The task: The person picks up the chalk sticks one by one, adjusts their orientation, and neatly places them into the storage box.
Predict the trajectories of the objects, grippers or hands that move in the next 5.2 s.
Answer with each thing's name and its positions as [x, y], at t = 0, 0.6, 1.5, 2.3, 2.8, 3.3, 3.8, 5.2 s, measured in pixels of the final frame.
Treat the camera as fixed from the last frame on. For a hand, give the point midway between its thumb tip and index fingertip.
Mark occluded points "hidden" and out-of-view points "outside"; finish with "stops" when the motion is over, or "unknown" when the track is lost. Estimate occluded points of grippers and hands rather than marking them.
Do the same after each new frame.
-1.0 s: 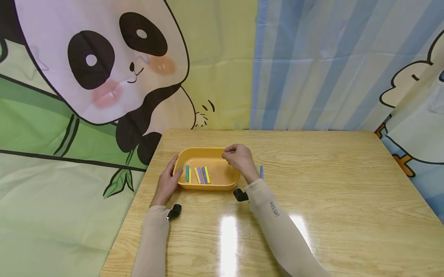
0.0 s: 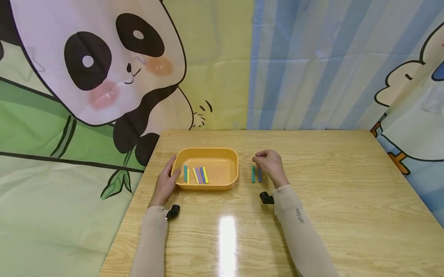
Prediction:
blue chalk stick: [260, 175] [260, 175] [260, 174] [260, 173] [261, 172] [259, 169] [252, 163] [230, 163]
right hand: [252, 158] [260, 165] [259, 171] [259, 171] [258, 169] [256, 166] [249, 160] [227, 159]

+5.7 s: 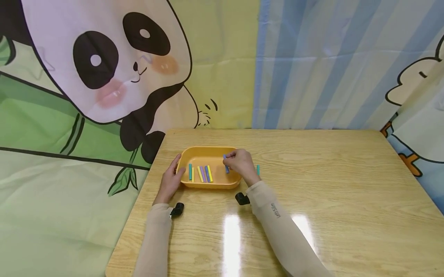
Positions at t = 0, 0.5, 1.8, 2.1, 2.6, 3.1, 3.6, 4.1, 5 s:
blue chalk stick: [226, 164] [220, 167] [214, 174] stops
right hand: [223, 161] [216, 164] [211, 169] [210, 169] [212, 166] [214, 160] [221, 154] [234, 150] [254, 160]

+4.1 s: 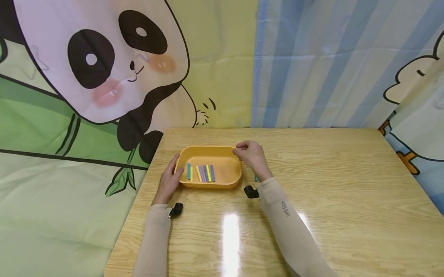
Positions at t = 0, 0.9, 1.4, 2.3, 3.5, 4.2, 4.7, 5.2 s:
teal chalk stick: [257, 178] [257, 178] [257, 178] [257, 173] [259, 170] [252, 165] [244, 158] [230, 158]
right hand: [232, 150] [253, 159] [258, 164] [257, 170] [256, 166] [250, 161] [241, 153] [227, 153]

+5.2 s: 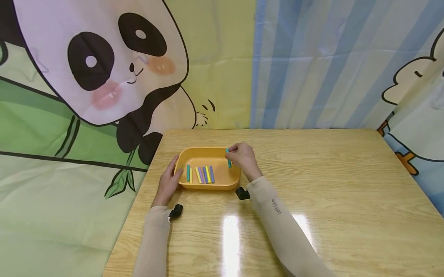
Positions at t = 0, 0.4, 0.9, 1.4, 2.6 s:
teal chalk stick: [229, 158] [223, 161] [218, 166] [217, 171] [217, 173]
right hand: [226, 154] [220, 157] [216, 165] [212, 170] [212, 151]

